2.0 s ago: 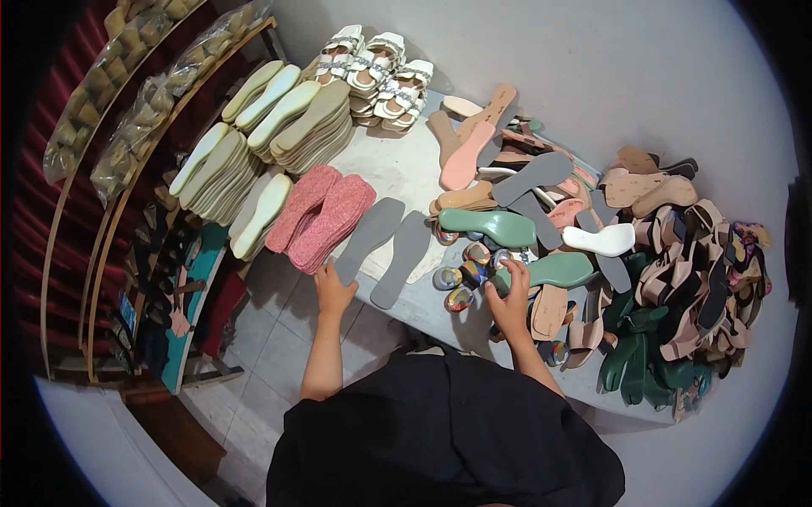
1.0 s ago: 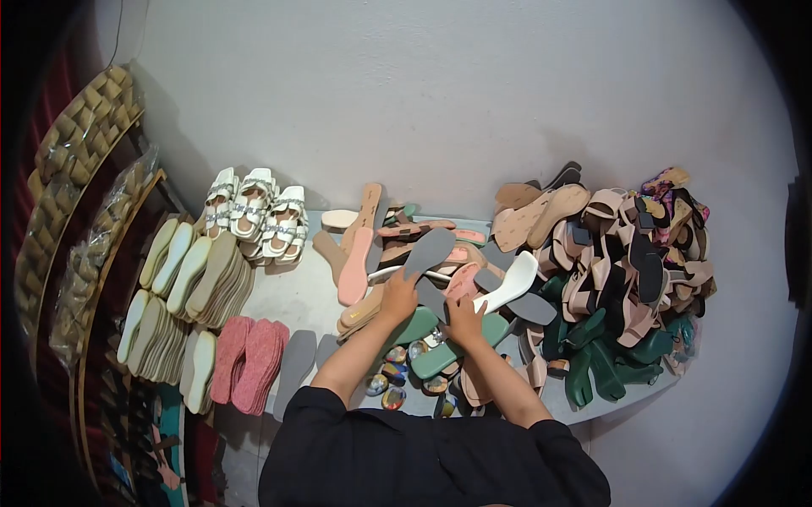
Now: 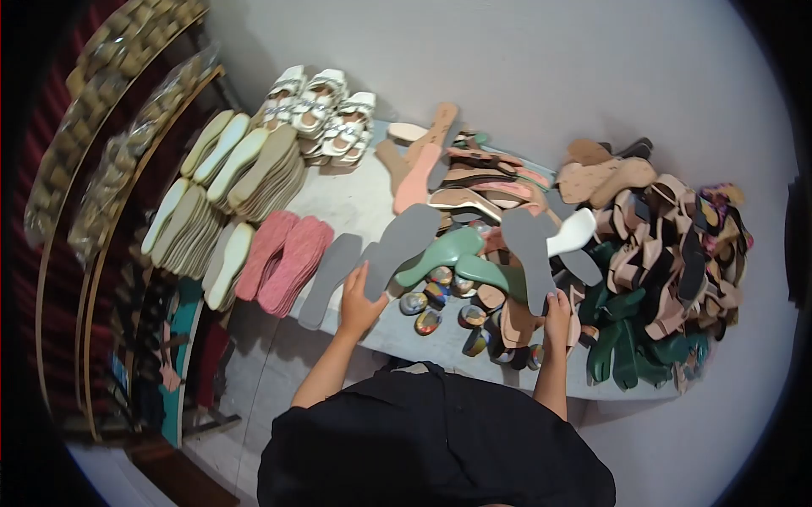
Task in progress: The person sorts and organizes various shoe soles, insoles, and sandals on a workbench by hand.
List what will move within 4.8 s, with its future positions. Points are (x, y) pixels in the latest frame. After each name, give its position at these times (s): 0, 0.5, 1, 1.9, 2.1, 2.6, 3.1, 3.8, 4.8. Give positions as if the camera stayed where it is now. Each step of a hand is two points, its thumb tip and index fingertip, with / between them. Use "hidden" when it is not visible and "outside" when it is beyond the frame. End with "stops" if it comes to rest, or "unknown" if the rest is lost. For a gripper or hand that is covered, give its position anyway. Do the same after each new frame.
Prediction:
gray insole: (397, 247) (330, 275) stops
gray insole: (530, 257) (410, 262) (369, 297) (373, 291) (372, 291) (366, 275) (366, 275) (366, 285) (357, 292)
gray insole: hidden hidden hidden hidden hidden (535, 216) (535, 216) (535, 216) (555, 201)
green shoe sole: (438, 255) (438, 255) (438, 255) (438, 255) (438, 255) (455, 236) (462, 239) (463, 247) (463, 247)
left hand: (382, 295)/(365, 263) (323, 314)/(305, 290) (325, 308)/(307, 287) (325, 309)/(307, 288) (334, 316)/(316, 294) (369, 327)/(352, 293) (371, 316)/(352, 291) (364, 319)/(348, 294) (424, 260)/(416, 230)
right hand: (549, 294)/(546, 288) (416, 312)/(416, 295) (374, 350)/(375, 336) (373, 318)/(383, 326) (373, 316)/(383, 320) (381, 249)/(379, 241) (394, 236)/(394, 231) (414, 251)/(404, 232) (532, 233)/(547, 209)

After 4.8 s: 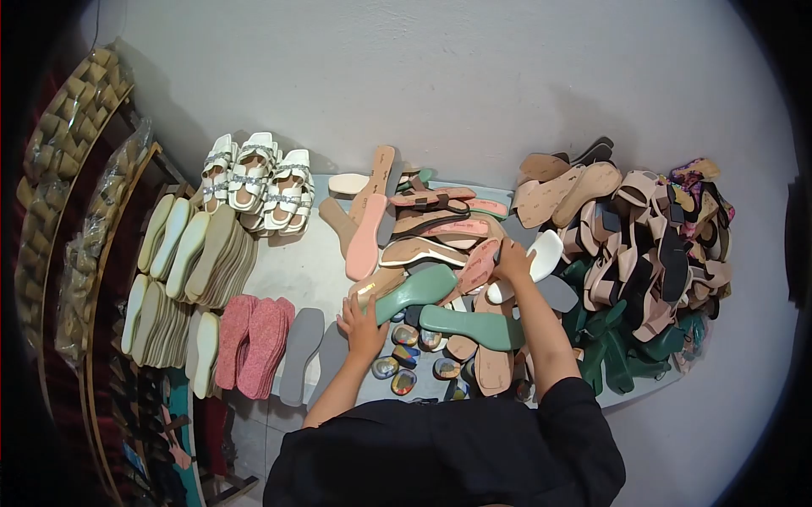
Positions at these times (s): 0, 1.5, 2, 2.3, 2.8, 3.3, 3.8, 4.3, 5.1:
gray insole: (514, 234) (377, 303) (378, 321) (380, 319) (376, 322) (339, 372) (331, 368) (330, 366) (323, 364)
gray insole: hidden hidden hidden hidden (494, 262) (462, 310) (476, 305) (390, 337) (318, 369)
tan printed insole: (548, 195) (548, 195) (546, 206) (562, 196) (537, 210) stops
left hand: (386, 324)/(371, 296) (373, 320)/(374, 307) (376, 339)/(373, 324) (378, 335)/(375, 322) (402, 364)/(369, 333) (356, 401)/(327, 377) (340, 397)/(320, 370) (340, 391)/(316, 372) (323, 389)/(317, 370)
right hand: (495, 270)/(507, 241) (506, 240)/(504, 227) (517, 228)/(517, 230) (533, 224)/(528, 218) (509, 242)/(518, 212) (457, 347)/(483, 305) (471, 342)/(489, 309) (386, 378)/(393, 343) (331, 395)/(323, 381)

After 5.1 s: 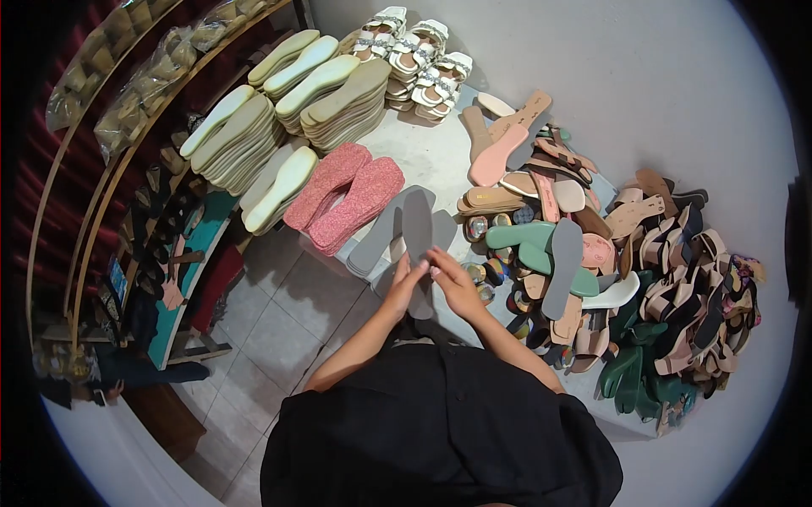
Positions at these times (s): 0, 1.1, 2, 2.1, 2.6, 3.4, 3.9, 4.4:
gray insole: (562, 267) (562, 267) (562, 267) (562, 267) (551, 258) (429, 252) (425, 248) (422, 248)
left hand: (423, 263)/(415, 245) (397, 295)/(387, 253) (399, 301)/(393, 273) (409, 301)/(405, 276) (532, 300)/(526, 278) (431, 282)/(410, 245) (430, 273)/(407, 236) (415, 280)/(395, 256)
right hand: (433, 271)/(427, 255) (445, 258)/(447, 246) (472, 243)/(479, 222) (519, 256)/(533, 234) (538, 306)/(567, 279) (498, 298)/(494, 286) (466, 270)/(460, 259) (443, 243)/(456, 218)

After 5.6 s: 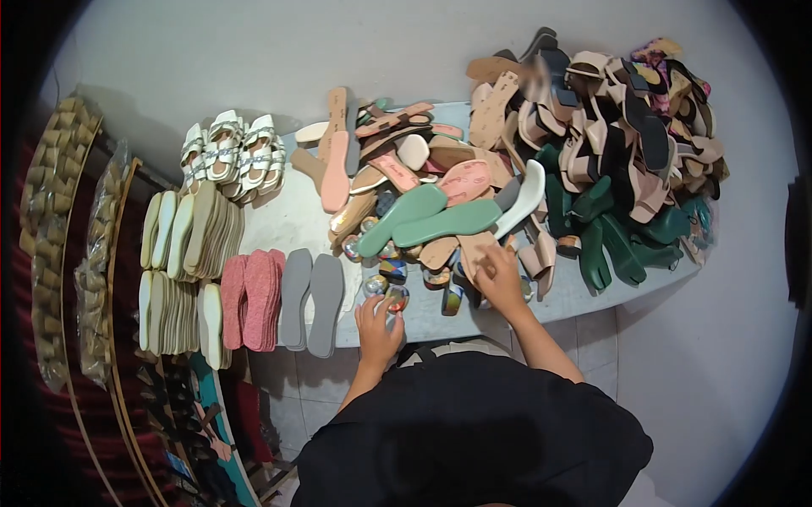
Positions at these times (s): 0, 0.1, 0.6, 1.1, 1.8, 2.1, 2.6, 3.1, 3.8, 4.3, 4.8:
gray insole with tan backing: (507, 194) (507, 194) (507, 194) (504, 225) (531, 237) (482, 254) (439, 237) (438, 228) (432, 213) (436, 216) (382, 254)
gray insole with tan backing: (492, 68) (492, 68) (492, 68) (492, 68) (492, 68) (492, 68) (492, 68) (492, 68) (493, 69) (517, 56) (537, 100)
white shoe sole: (523, 200) (523, 200) (530, 199) (543, 188) (577, 194) (577, 194) (577, 194) (545, 201) (533, 216) stops
left hand: (399, 317)/(391, 300) (416, 310)/(411, 292) (505, 281)/(498, 249) (497, 278)/(489, 250) (482, 249)/(485, 241) (483, 251)/(486, 248) (444, 266)/(444, 257) (456, 265)/(447, 259) (448, 245)/(442, 245) (455, 257)/(415, 232) (398, 294)/(360, 274)
right hand: (481, 268)/(481, 247) (498, 267)/(507, 241) (526, 235)/(520, 221) (508, 201)/(502, 192) (544, 248)/(539, 238) (497, 268)/(482, 242) (504, 251)/(495, 235) (546, 196)/(543, 181) (503, 60)/(499, 47) (528, 46)/(525, 39) (502, 170)/(504, 153)

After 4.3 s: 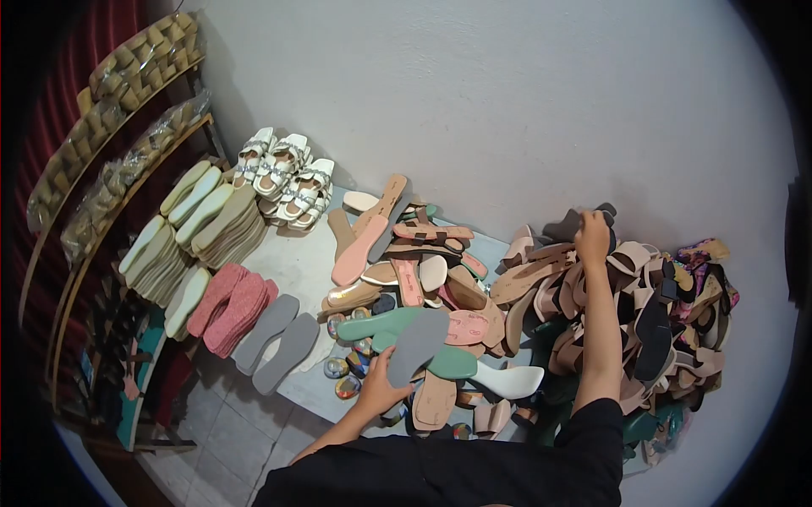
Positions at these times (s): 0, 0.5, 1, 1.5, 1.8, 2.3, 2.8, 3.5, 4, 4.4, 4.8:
gray insole with tan backing: (416, 346) (352, 353) (259, 335) (260, 322) (265, 322) (260, 325) (237, 334) hidden hidden hidden hidden
gray insole with tan backing: (568, 227) (557, 287) (352, 314) (322, 335) (322, 347) (298, 349) (271, 339) (271, 330) stops
left hand: (413, 387)/(392, 349) (349, 390)/(327, 356) (261, 372)/(242, 344) (262, 348)/(250, 324) (265, 345)/(254, 324) (261, 349)/(248, 328) (233, 367)/(231, 349) unknown
right hand: (582, 223)/(583, 215) (492, 338)/(503, 323) (339, 374)/(340, 364) (310, 386)/(311, 377) (308, 397)/(308, 388) (279, 395)/(292, 373) (260, 376)/(268, 360) (253, 358)/(273, 341) (248, 360)/(261, 343) (266, 358)/(269, 351) (345, 374)/(344, 365)

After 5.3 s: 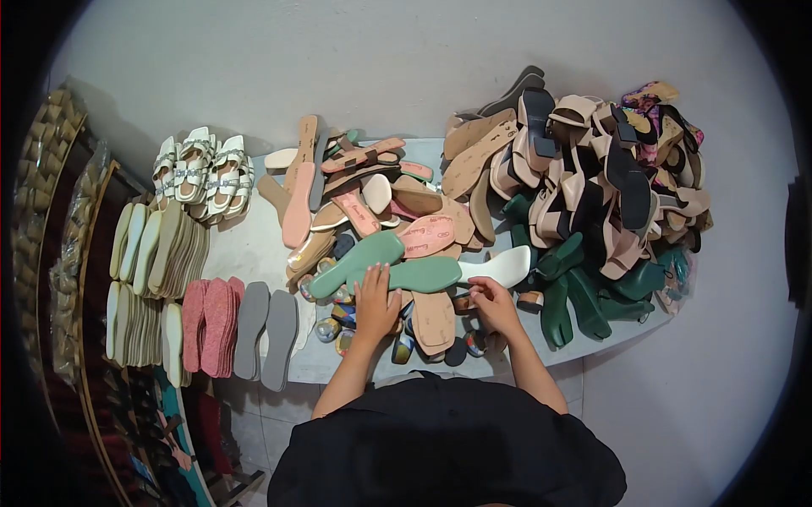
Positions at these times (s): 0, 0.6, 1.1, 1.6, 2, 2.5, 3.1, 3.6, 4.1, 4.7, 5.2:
gray insole with tan backing: hidden hidden (469, 187) (506, 210) (448, 232) (373, 253) (397, 283) (402, 292) stops
speckled pink insole: hidden hidden hidden hidden hidden (424, 250) (464, 261) (514, 267) (515, 281) (395, 316) (233, 339)
speckled pink insole: hidden hidden hidden hidden hidden (521, 275) (521, 275) (513, 249) (450, 282) (170, 399) (119, 372)
green shoe sole: (409, 275) (409, 275) (399, 262) (375, 276) stops
left hand: (398, 292)/(386, 266) (411, 296)/(396, 268) (395, 289)/(380, 265) (413, 255)/(396, 228) (406, 248)/(406, 236) (396, 265)/(410, 258) (419, 295)/(423, 288) (469, 272)/(458, 239) (418, 267)/(409, 249) (284, 381)/(253, 353) (195, 373)/(174, 349)
right hand: (472, 294)/(468, 282) (463, 237)/(454, 211) (500, 194)/(495, 182) (567, 182)/(572, 172) (517, 191)/(516, 185) (430, 343)/(426, 323) (464, 298)/(474, 265) (514, 290)/(519, 274) (508, 308)/(516, 286) (389, 349)/(396, 315) (241, 378)/(249, 326)

